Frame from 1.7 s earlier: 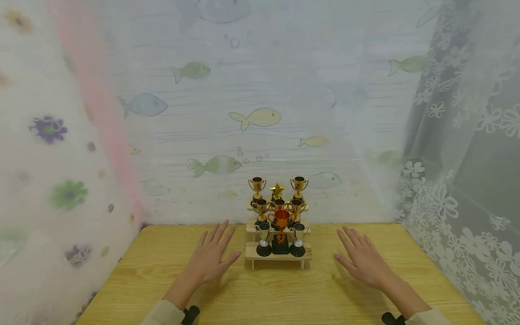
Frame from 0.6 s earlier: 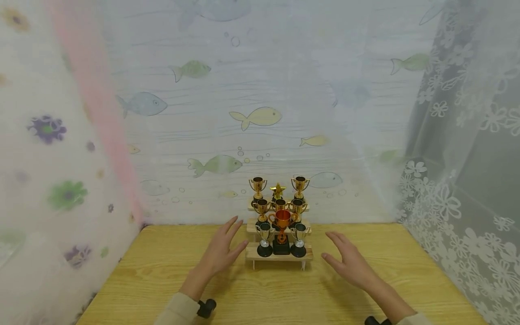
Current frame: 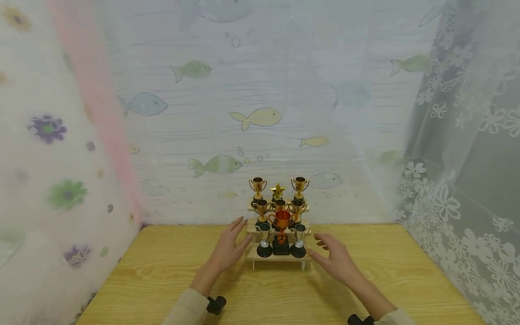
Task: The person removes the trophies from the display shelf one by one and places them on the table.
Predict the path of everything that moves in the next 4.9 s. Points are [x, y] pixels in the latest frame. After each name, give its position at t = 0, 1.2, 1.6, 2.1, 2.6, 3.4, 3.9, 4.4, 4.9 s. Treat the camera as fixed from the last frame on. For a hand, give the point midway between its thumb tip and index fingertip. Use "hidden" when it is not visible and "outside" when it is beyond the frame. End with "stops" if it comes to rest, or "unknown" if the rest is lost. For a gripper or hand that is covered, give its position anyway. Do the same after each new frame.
small silver trophy with black base: [299, 241] [299, 241] [299, 241] [299, 241] [301, 242] [306, 242] [313, 241] [320, 240] [323, 242]
right hand: [308, 242] [295, 246] [294, 247] [294, 247] [296, 249] [301, 249] [308, 247] [315, 247] [318, 249]

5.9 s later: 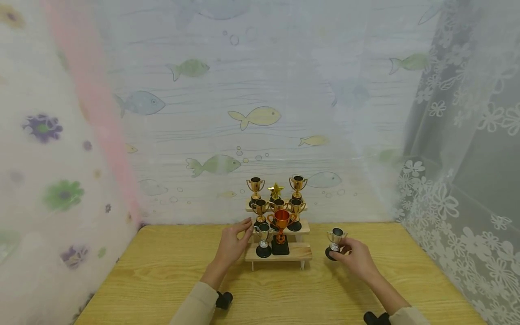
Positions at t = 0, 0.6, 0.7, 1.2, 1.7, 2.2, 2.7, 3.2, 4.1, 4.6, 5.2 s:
small silver trophy with black base: [335, 245] [340, 245] [341, 246] stops
right hand: [329, 250] [335, 250] [336, 251] [339, 250] [340, 251] [340, 252] [344, 253] [345, 256] [324, 252] [305, 250] [289, 248]

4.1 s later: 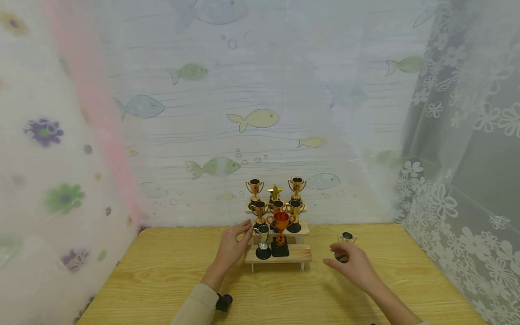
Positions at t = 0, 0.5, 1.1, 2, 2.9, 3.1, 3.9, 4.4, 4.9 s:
right hand: [323, 254] [304, 252] [289, 250] [274, 243] [274, 243] [274, 243] [275, 243] [279, 244] [282, 248]

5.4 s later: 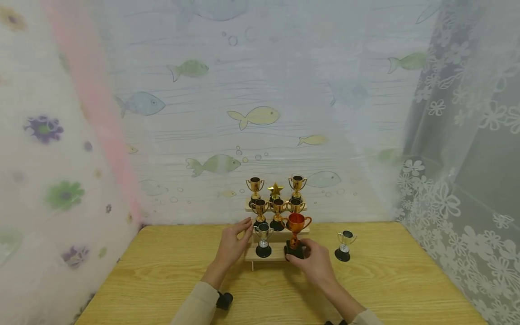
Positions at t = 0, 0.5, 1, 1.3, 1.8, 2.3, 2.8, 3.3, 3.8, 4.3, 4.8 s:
red-orange trophy with square black base: [295, 236] [301, 237] [306, 238] [308, 238] [315, 238] [317, 237] [319, 237] [322, 236] [322, 235] [323, 231] [322, 229]
right hand: [289, 248] [293, 250] [299, 251] [302, 250] [308, 249] [310, 248] [313, 248] [315, 247] [315, 245] [316, 242] [316, 240]

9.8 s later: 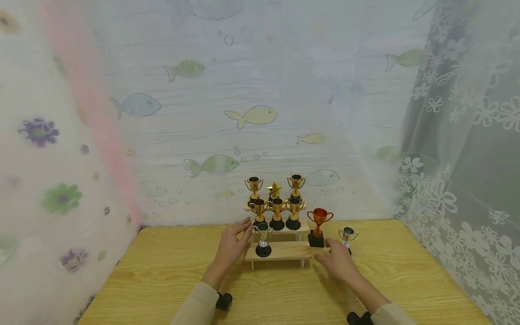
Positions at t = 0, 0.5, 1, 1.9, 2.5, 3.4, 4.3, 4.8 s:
right hand: [317, 248] [313, 250] [302, 252] [277, 253] [265, 249] [259, 247] stops

